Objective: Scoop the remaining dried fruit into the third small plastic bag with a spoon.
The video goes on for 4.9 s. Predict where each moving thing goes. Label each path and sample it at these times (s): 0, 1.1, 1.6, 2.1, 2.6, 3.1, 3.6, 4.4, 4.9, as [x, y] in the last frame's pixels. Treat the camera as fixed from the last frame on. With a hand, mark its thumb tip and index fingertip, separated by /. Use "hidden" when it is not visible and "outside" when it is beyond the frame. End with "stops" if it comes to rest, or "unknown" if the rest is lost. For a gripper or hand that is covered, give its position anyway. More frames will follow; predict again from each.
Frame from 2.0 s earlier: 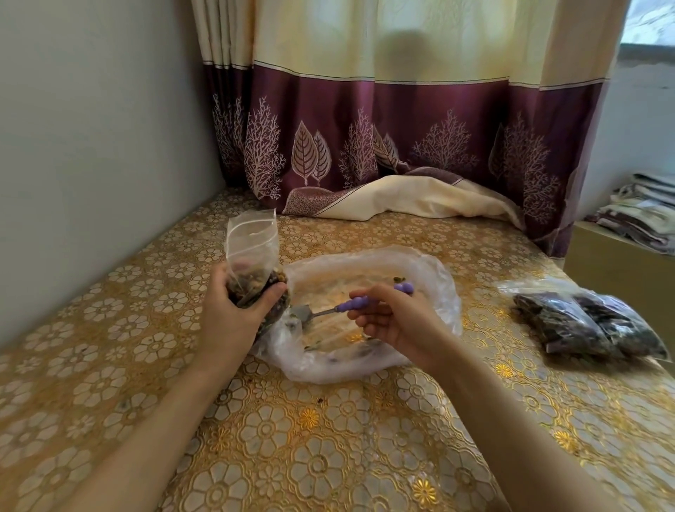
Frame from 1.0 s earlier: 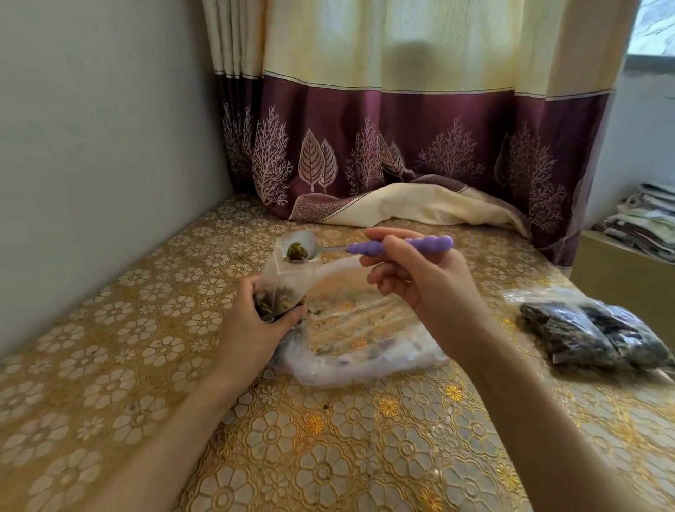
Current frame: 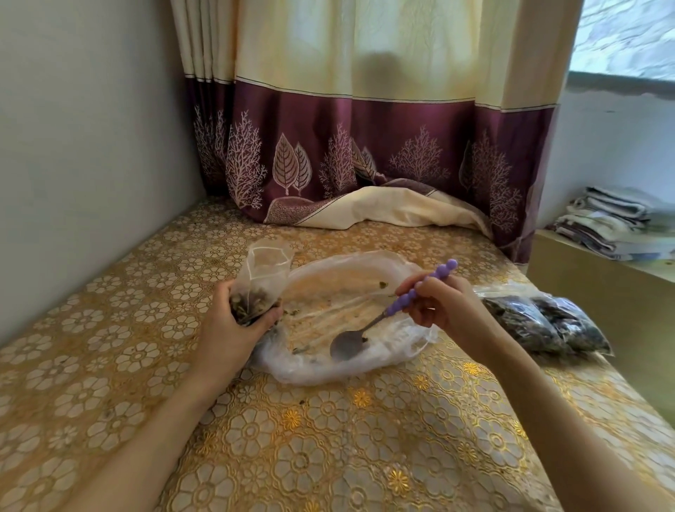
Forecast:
metal spoon with purple handle: [393, 308] [400, 320] [380, 339] [397, 275] [318, 227] [391, 234] [379, 325] [364, 318] [374, 232]
small zip bag of dried fruit: [258, 290] [259, 293] [259, 289] [262, 294] [263, 295] [262, 296] [260, 296] [233, 280] [253, 293]
left hand: [282, 312]/[250, 286] [282, 310]/[251, 286] [282, 311]/[251, 287] [283, 311]/[252, 288] [286, 316]/[255, 285] [286, 313]/[256, 284] [285, 312]/[255, 286] [265, 295]/[235, 270] [276, 310]/[246, 276]
right hand: [413, 288]/[398, 295] [418, 297]/[407, 309] [396, 321]/[388, 335] [424, 262]/[409, 274] [324, 197]/[323, 223] [416, 216]/[404, 232] [393, 300]/[385, 314] [388, 306]/[374, 317] [402, 215]/[381, 234]

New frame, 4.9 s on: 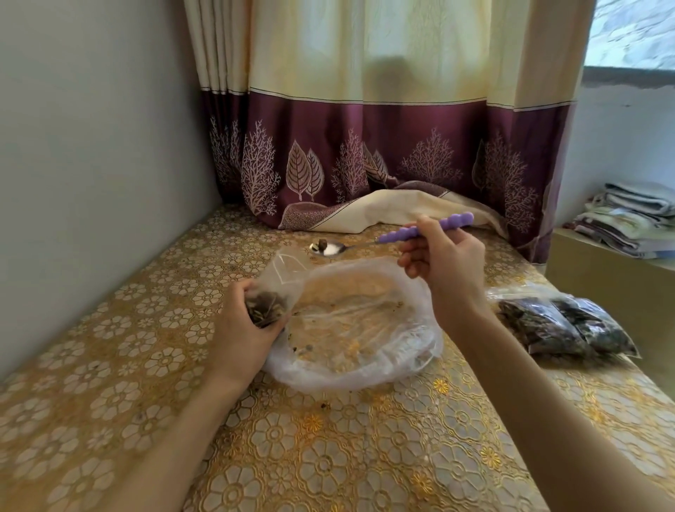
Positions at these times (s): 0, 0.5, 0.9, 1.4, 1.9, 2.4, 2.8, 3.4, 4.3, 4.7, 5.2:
metal spoon with purple handle: [390, 236] [381, 231] [340, 306] [337, 316] [347, 315] [358, 320] [368, 309] [373, 298] [342, 258] [415, 264] [445, 293]
small zip bag of dried fruit: [272, 298] [261, 290] [220, 282] [253, 298] [271, 251] [269, 255] [265, 260] [261, 287] [274, 294] [276, 291] [282, 296]
large translucent plastic bag: [353, 325] [353, 325] [353, 325] [353, 325] [360, 308] [367, 308] [354, 310] [353, 320] stops
left hand: [294, 314]/[265, 282] [289, 304]/[256, 282] [252, 284]/[226, 272] [279, 306]/[260, 283] [298, 268]/[280, 240] [296, 272]/[276, 242] [293, 279]/[271, 242] [285, 296]/[262, 272] [299, 311]/[271, 286] [302, 306]/[276, 279] [309, 309]/[281, 281]
right hand: [418, 219]/[398, 238] [404, 219]/[386, 230] [357, 280]/[349, 306] [355, 297]/[338, 324] [366, 295]/[352, 320] [379, 303]/[366, 322] [388, 297]/[372, 314] [387, 291]/[375, 299] [360, 262]/[347, 249] [443, 246]/[424, 261] [470, 262]/[450, 286]

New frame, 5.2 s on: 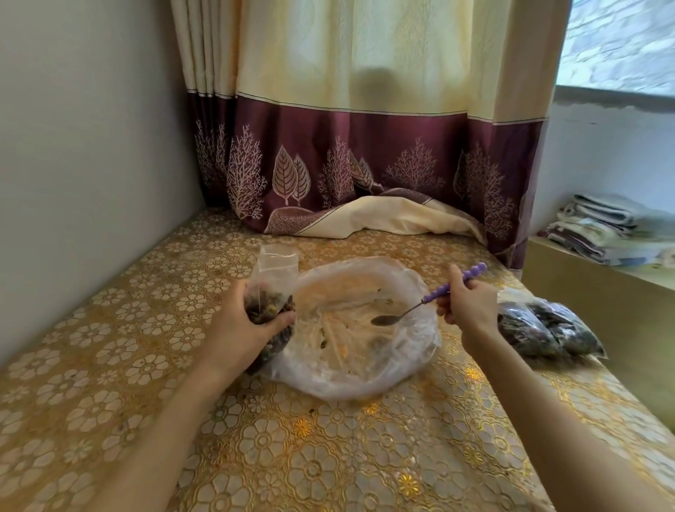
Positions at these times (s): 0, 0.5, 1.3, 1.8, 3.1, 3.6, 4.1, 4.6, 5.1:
metal spoon with purple handle: [429, 298] [457, 300] [421, 236] [429, 254] [476, 339] [449, 263] [487, 341] [425, 292] [439, 338]
small zip bag of dried fruit: [271, 301] [283, 315] [222, 292] [228, 298] [188, 323] stops
large translucent plastic bag: [353, 328] [355, 331] [348, 306] [349, 326] [370, 336] [364, 319] [346, 319] [366, 315] [386, 341]
left hand: [297, 314]/[269, 286] [312, 323]/[292, 300] [251, 294]/[217, 280] [261, 306]/[220, 279] [356, 243]/[359, 252] [324, 251]/[328, 249] [411, 384]/[392, 319] [385, 316]/[380, 336] [332, 309]/[322, 294]
right hand: [453, 268]/[435, 291] [418, 269]/[425, 276] [422, 239]/[410, 233] [407, 278]/[427, 273] [407, 299]/[423, 309] [448, 275]/[441, 272] [446, 307]/[452, 306] [397, 323]/[391, 274] [401, 352]/[419, 372]

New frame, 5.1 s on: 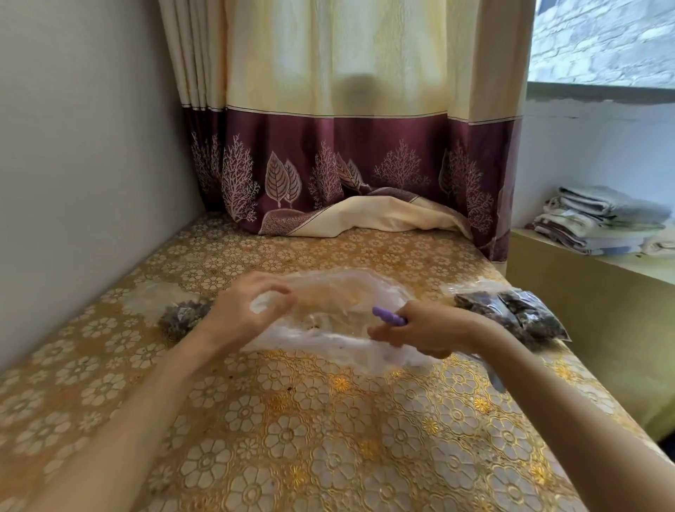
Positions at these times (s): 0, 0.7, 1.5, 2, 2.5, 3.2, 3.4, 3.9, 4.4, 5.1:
metal spoon with purple handle: [401, 322] [383, 354] [364, 279] [392, 266] [392, 316] [388, 319] [400, 322] [409, 325] [410, 327] [381, 328]
small zip bag of dried fruit: [173, 314] [173, 314] [173, 314] [173, 314] [173, 314] [183, 317] [196, 293] [205, 298] [200, 263] [285, 318]
large translucent plastic bag: [332, 320] [345, 306] [342, 318] [329, 328] [318, 329] stops
left hand: [302, 298]/[298, 286] [282, 241]/[303, 220] [296, 290]/[294, 262] [324, 368]/[320, 329] [273, 292]/[276, 274] [166, 300]/[164, 312] [179, 279]/[174, 278] [236, 305]/[202, 278] [240, 277]/[211, 246] [307, 334]/[288, 298]
right hand: [365, 335]/[386, 354] [329, 353]/[329, 341] [361, 284]/[356, 298] [409, 214]/[389, 240] [408, 278]/[392, 315] [400, 293]/[386, 314] [416, 293]/[399, 320] [426, 293]/[407, 320] [425, 295]/[406, 324] [391, 309]/[380, 328]

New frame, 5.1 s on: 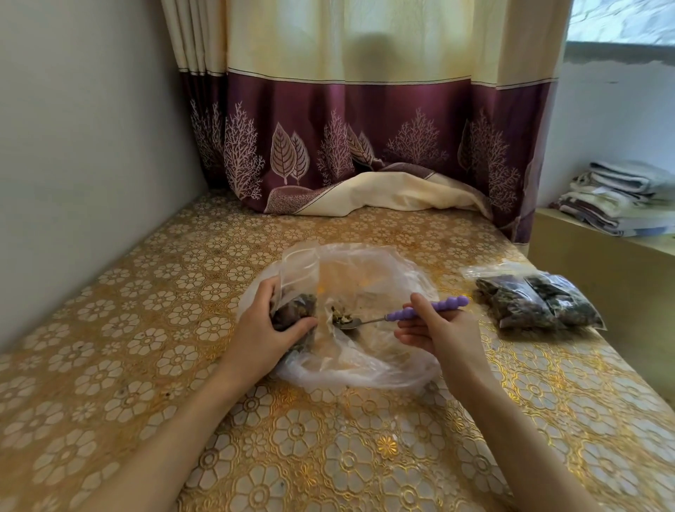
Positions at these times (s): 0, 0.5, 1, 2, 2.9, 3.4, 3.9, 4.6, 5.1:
metal spoon with purple handle: [400, 315] [409, 301] [396, 236] [373, 308] [389, 319] [384, 304] [383, 298] [402, 245] [361, 238]
small zip bag of dried fruit: [294, 303] [295, 305] [297, 305] [269, 275] [273, 296] [288, 308] [289, 308] [283, 305] [282, 305]
left hand: [318, 320]/[297, 281] [318, 319]/[293, 277] [322, 326]/[297, 278] [286, 295]/[276, 269] [286, 299]/[279, 276] [298, 310]/[299, 290] [297, 309]/[297, 291] [299, 307]/[285, 283] [298, 307]/[282, 285]
right hand: [411, 294]/[399, 314] [428, 280]/[411, 298] [410, 200]/[393, 238] [389, 280]/[374, 308] [407, 295]/[387, 320] [398, 284]/[381, 304] [397, 284]/[381, 299] [425, 225]/[399, 245] [376, 225]/[359, 226]

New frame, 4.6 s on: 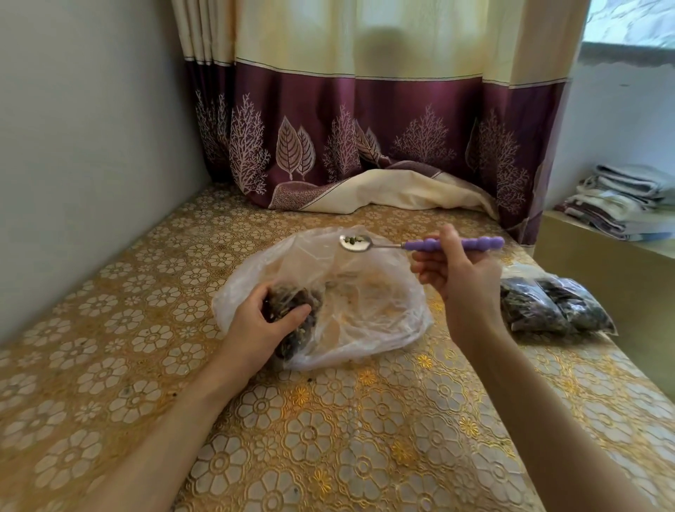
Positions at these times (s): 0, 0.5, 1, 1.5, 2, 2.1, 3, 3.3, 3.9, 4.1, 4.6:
metal spoon with purple handle: [420, 245] [379, 237] [372, 276] [382, 296] [380, 298] [380, 299] [400, 298] [397, 296] [396, 289] [407, 296] [415, 279]
small zip bag of dried fruit: [294, 304] [293, 304] [283, 300] [233, 243] [174, 271] [171, 261] [174, 270] stops
large translucent plastic bag: [327, 298] [327, 298] [327, 298] [327, 298] [327, 298] [327, 298] [344, 275] [353, 263] [360, 265] [360, 265] [367, 270]
left hand: [310, 306]/[295, 282] [309, 306]/[293, 283] [294, 297]/[284, 283] [246, 250]/[231, 230] [193, 275]/[146, 252] [190, 275]/[143, 236] [301, 200]/[302, 204] [316, 187]/[317, 189] [324, 193]/[325, 193] [319, 190]/[320, 193] [325, 197]/[325, 200]
right hand: [443, 225]/[417, 245] [395, 224]/[378, 225] [386, 256]/[368, 277] [398, 276]/[377, 301] [397, 278]/[374, 301] [397, 278]/[374, 302] [421, 273]/[400, 301] [417, 275]/[396, 300] [416, 272]/[393, 291] [426, 277]/[405, 298] [433, 266]/[412, 279]

